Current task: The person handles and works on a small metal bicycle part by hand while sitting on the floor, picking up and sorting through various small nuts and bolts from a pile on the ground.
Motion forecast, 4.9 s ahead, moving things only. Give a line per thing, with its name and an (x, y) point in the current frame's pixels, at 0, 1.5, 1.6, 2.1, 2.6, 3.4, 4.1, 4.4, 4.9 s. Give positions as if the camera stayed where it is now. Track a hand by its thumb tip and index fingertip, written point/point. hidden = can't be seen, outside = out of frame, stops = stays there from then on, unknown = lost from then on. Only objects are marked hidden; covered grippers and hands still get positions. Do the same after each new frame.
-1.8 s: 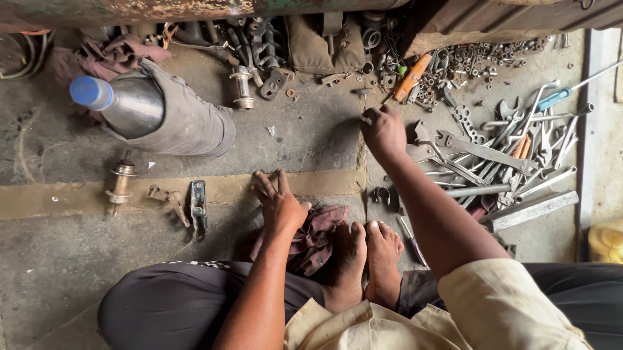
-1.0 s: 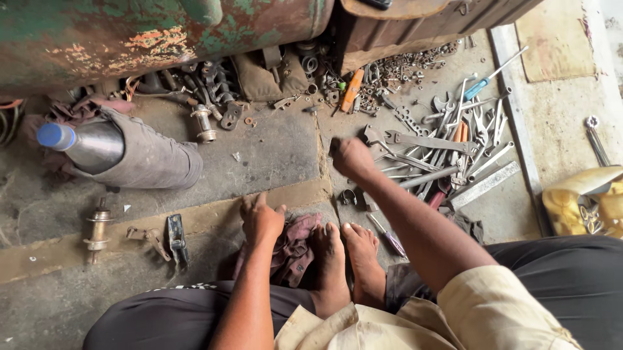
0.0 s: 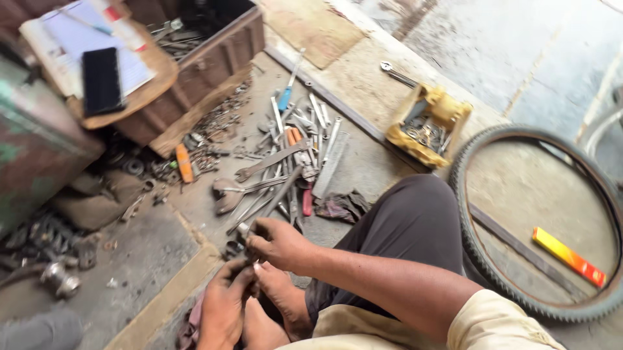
yellow plastic tool container: (428, 126) (428, 126) (428, 126) (428, 126) (425, 138) (385, 176) (399, 165) stops
small dark metal bicycle part: (252, 261) (247, 266) (254, 260) (231, 267) hidden hidden hidden (335, 234) (333, 252)
thin metal wire: hidden hidden hidden hidden hidden hidden hidden (343, 229) (338, 251)
left hand: (250, 270)/(252, 265) (238, 243)/(240, 243) (252, 243)/(252, 242) (222, 259)/(220, 257) (215, 287)/(221, 292) (220, 299)/(216, 297) (292, 241)/(292, 234) (337, 237)/(327, 230) (336, 255)/(324, 245)
right hand: (248, 240)/(251, 242) (274, 227)/(268, 218) (274, 223)/(267, 218) (355, 195)/(352, 188) (427, 180)/(430, 174) (360, 171)/(369, 164) (386, 178)/(383, 176) (347, 246)/(335, 235) (338, 253)/(336, 245)

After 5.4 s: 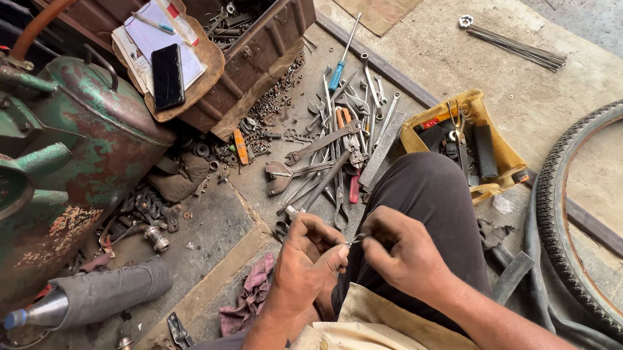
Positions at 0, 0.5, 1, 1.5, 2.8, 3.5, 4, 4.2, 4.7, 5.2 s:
thin metal wire: (357, 239) (350, 238) (353, 221) (362, 238) hidden hidden hidden hidden hidden hidden
left hand: (344, 250)/(327, 231) (353, 257)/(350, 232) (335, 233)/(332, 234) (346, 246)/(341, 245) (305, 249)/(309, 255) (304, 248)/(309, 249) (297, 237)/(301, 240) (262, 237)/(240, 209) (268, 235)/(237, 200) (256, 233)/(238, 202)
right hand: (367, 247)/(366, 238) (361, 243)/(364, 236) (370, 225)/(367, 224) (376, 247)/(367, 244) (500, 177)/(513, 168) (511, 156)/(502, 161) (520, 142)/(530, 147) (481, 77)/(494, 76) (283, 100)/(276, 95) (281, 85)/(284, 88)

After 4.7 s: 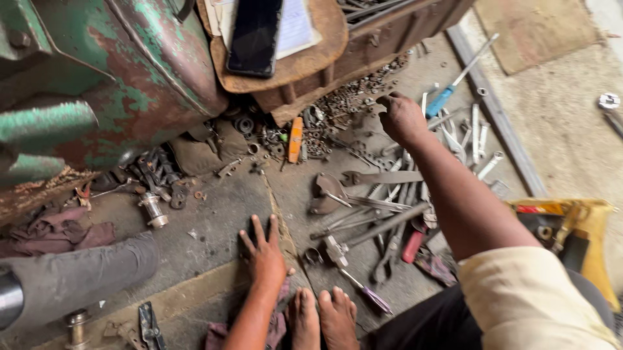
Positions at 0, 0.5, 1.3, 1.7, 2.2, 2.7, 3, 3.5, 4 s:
orange-handled tool: (295, 139) (295, 139) (295, 139) (295, 139) (295, 139) (295, 139) (290, 142) (351, 148) (346, 140)
black and chrome metal bracket: (150, 327) (150, 327) (150, 327) (150, 327) (119, 326) (144, 342) stops
left hand: (295, 269)/(273, 212) (280, 258)/(272, 214) (211, 270)/(215, 270) (144, 320)/(139, 322) (140, 323)/(137, 320) (284, 248)/(258, 201) (294, 254)/(274, 202) (280, 234)/(275, 202) (292, 251)/(275, 202)
right hand: (383, 114)/(376, 101) (386, 90)/(386, 94) (237, 276)/(229, 262) (275, 283)/(268, 270) (334, 211)/(314, 200) (330, 209)/(334, 211) (298, 159)/(284, 151) (362, 149)/(359, 138) (315, 152)/(300, 128)

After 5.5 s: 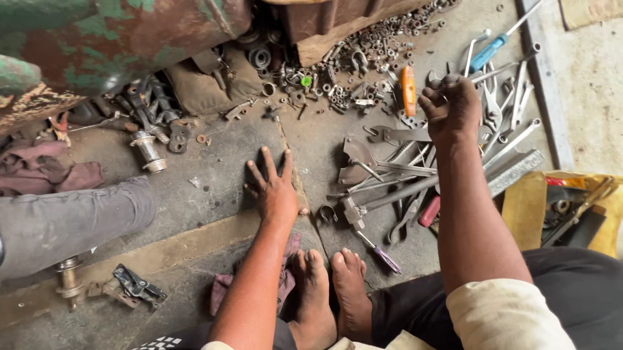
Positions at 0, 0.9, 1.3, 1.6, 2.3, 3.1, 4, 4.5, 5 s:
left hand: (297, 197)/(288, 148) (307, 207)/(291, 146) (306, 208)/(290, 148) (307, 210)/(289, 148) (304, 205)/(290, 147) (309, 210)/(292, 148) (309, 211)/(291, 148) (308, 207)/(293, 149) (302, 198)/(293, 147)
right hand: (451, 81)/(450, 84) (403, 83)/(400, 84) (361, 60)/(364, 42) (370, 73)/(376, 61) (427, 41)/(415, 25) (402, 105)/(405, 101) (378, 76)/(368, 70) (384, 78)/(379, 70) (357, 78)/(354, 69)

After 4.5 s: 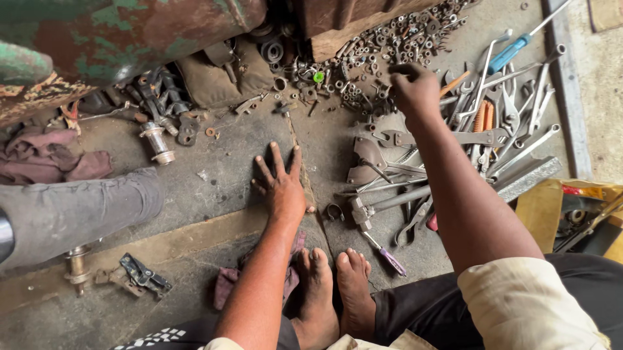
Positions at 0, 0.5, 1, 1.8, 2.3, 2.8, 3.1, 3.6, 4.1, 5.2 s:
black and chrome metal bracket: (145, 274) (145, 274) (145, 274) (145, 274) (145, 274) (145, 274) (145, 274) (145, 274) (154, 248) (140, 259)
small dark bolt: hidden hidden hidden hidden hidden (354, 71) (325, 121) (231, 226) hidden hidden
left hand: (311, 206)/(298, 146) (305, 196)/(298, 144) (302, 194)/(299, 146) (312, 209)/(298, 145) (312, 208)/(299, 145) (311, 202)/(300, 142) (310, 168)/(291, 149) (241, 206)/(271, 209) (154, 217)/(163, 221) (189, 213)/(189, 213)
right hand: (395, 76)/(391, 67) (367, 75)/(364, 65) (374, 82)/(375, 71) (356, 75)/(354, 68) (364, 74)/(371, 71) (354, 80)/(355, 84) (330, 132)/(326, 136) (238, 267)/(233, 243) (393, 158)/(379, 141) (455, 51)/(458, 51)

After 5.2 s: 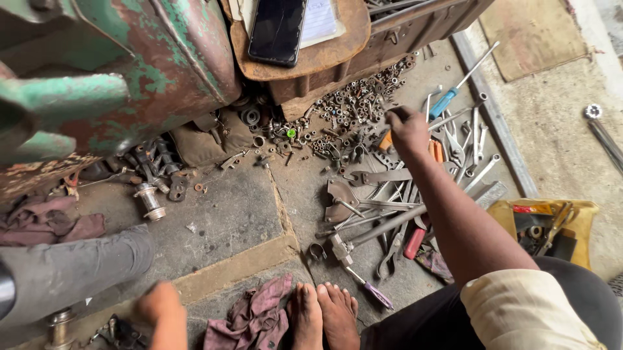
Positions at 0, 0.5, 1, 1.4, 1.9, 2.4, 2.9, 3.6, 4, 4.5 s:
left hand: (178, 280)/(178, 280) (286, 240)/(287, 230) (186, 312)/(182, 309) (252, 175)/(245, 153) outside (206, 17)/outside (192, 16)/outside (194, 22)/(191, 17) (198, 23)/(192, 30) (202, 24)/(188, 26)
right hand: (391, 113)/(393, 112) (294, 245)/(292, 237) (335, 222)/(338, 216) (331, 212)/(331, 207) (364, 163)/(360, 158) (392, 118)/(387, 92) (388, 98)/(380, 80) (382, 137)/(380, 114) (382, 107)/(390, 106) (384, 105)/(378, 105)

